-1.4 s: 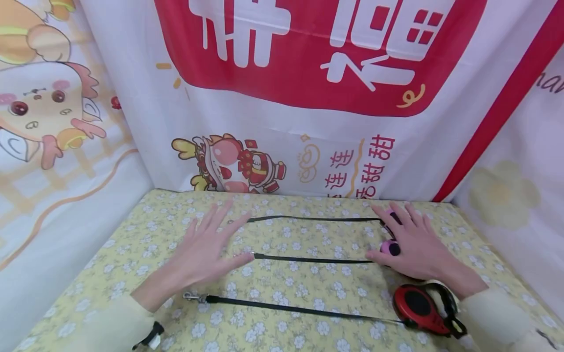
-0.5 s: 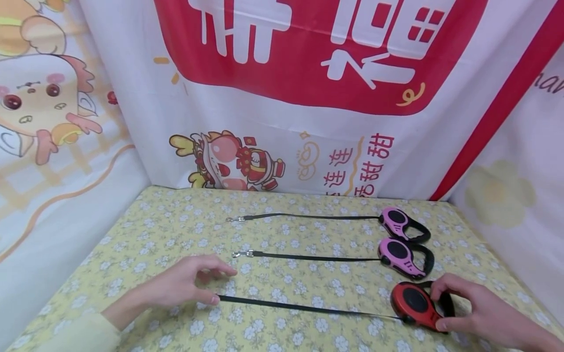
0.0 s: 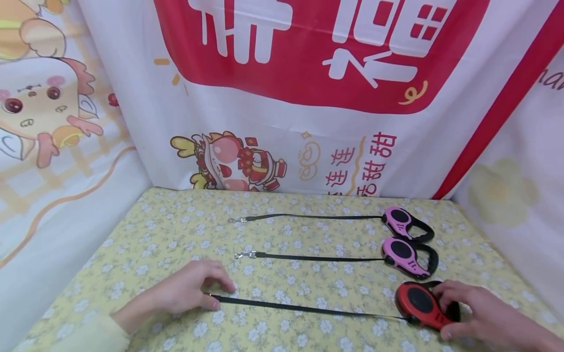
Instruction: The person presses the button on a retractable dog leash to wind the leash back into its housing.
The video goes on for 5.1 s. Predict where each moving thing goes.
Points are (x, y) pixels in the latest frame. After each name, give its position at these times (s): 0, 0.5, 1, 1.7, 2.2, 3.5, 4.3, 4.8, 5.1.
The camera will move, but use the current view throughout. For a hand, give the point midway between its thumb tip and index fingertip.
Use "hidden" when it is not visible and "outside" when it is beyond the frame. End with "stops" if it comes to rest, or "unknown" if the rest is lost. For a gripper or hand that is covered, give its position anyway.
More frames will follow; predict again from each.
red retractable dog leash: (421, 305) (423, 306) (430, 300) (422, 260) (424, 217) (432, 207) (428, 207) (423, 206) (421, 206)
left hand: (225, 300) (236, 300) (233, 306) (213, 250) (210, 209) (204, 202) (211, 202) stops
right hand: (431, 318) (436, 325) (443, 313) (434, 267) (432, 229) (437, 225) (434, 226) (428, 225) (428, 224)

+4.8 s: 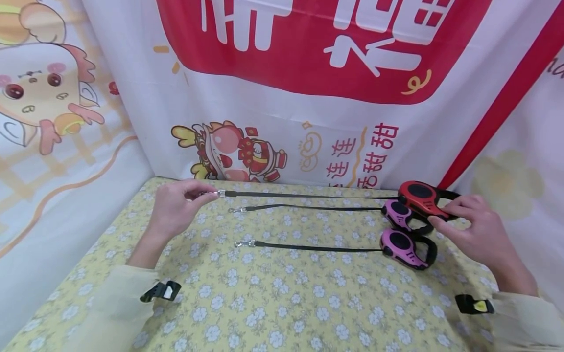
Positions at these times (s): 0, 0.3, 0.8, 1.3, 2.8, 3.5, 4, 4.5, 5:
red retractable dog leash: (422, 198) (420, 197) (417, 197) (414, 196) (391, 200) (380, 204) (373, 206) (365, 208) (359, 210)
left hand: (213, 193) (214, 193) (216, 194) (218, 196) (232, 200) (238, 203) (243, 206) (248, 210) (253, 214)
right hand: (428, 218) (428, 216) (424, 216) (420, 215) (400, 221) (390, 223) (384, 224) (378, 227) (374, 230)

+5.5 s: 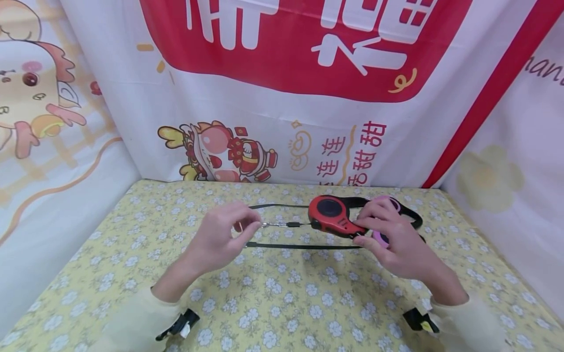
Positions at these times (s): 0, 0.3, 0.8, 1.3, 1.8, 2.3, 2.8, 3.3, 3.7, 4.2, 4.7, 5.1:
red retractable dog leash: (333, 214) (328, 216) (329, 213) (343, 208) (374, 226) (401, 264) (401, 282) stops
pink retractable dog leash: (381, 239) (381, 239) (381, 239) (381, 239) (381, 239) (381, 239) (381, 239) (381, 239) (381, 239) (392, 246) (396, 245) (397, 242)
left hand: (256, 225) (262, 230) (264, 228) (274, 224) (305, 234) (336, 260) (338, 272) (306, 257) (268, 247) (247, 251) (249, 242) (245, 220)
right hand: (349, 234) (342, 237) (343, 235) (359, 231) (391, 249) (418, 283) (416, 301) (417, 261) (409, 250) (404, 256) (409, 259) (410, 243)

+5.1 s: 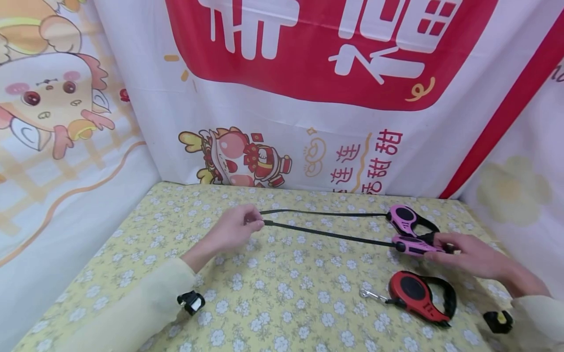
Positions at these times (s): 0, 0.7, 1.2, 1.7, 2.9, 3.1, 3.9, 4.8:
pink retractable dog leash: (414, 246) (413, 200) (408, 196) (410, 190) (410, 184) (407, 185) (409, 186) (404, 190)
left hand: (259, 223) (238, 194) (234, 194) (232, 191) (227, 182) (227, 183) (234, 186) (240, 192)
right hand: (427, 253) (419, 218) (419, 220) (411, 215) (416, 209) (414, 209) (414, 205) (409, 207)

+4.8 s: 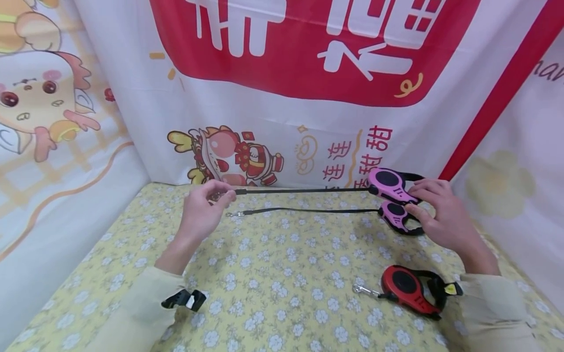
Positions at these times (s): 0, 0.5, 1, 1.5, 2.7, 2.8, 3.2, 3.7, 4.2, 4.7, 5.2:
pink retractable dog leash: (392, 184) (389, 184) (387, 183) (386, 184) (383, 183) (382, 183) (381, 185) (379, 185) (376, 186) (374, 188) (371, 189)
left hand: (231, 191) (235, 193) (239, 194) (240, 196) (241, 199) (241, 199) (240, 197) (242, 199) stops
right hand: (400, 202) (398, 202) (397, 203) (394, 203) (392, 203) (392, 203) (391, 204) (390, 205) (387, 206) stops

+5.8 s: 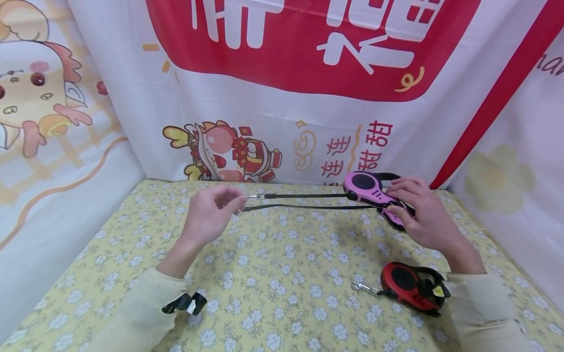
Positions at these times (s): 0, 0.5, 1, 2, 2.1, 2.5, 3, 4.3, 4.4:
pink retractable dog leash: (368, 187) (364, 188) (362, 188) (355, 189) (355, 189) (354, 189) (352, 189) (346, 192) (345, 192)
left hand: (242, 198) (242, 198) (244, 200) (247, 204) (247, 204) (249, 203) (253, 205) stops
right hand: (380, 205) (377, 205) (375, 206) (370, 207) (369, 207) (368, 207) (368, 207) (362, 209) (361, 209)

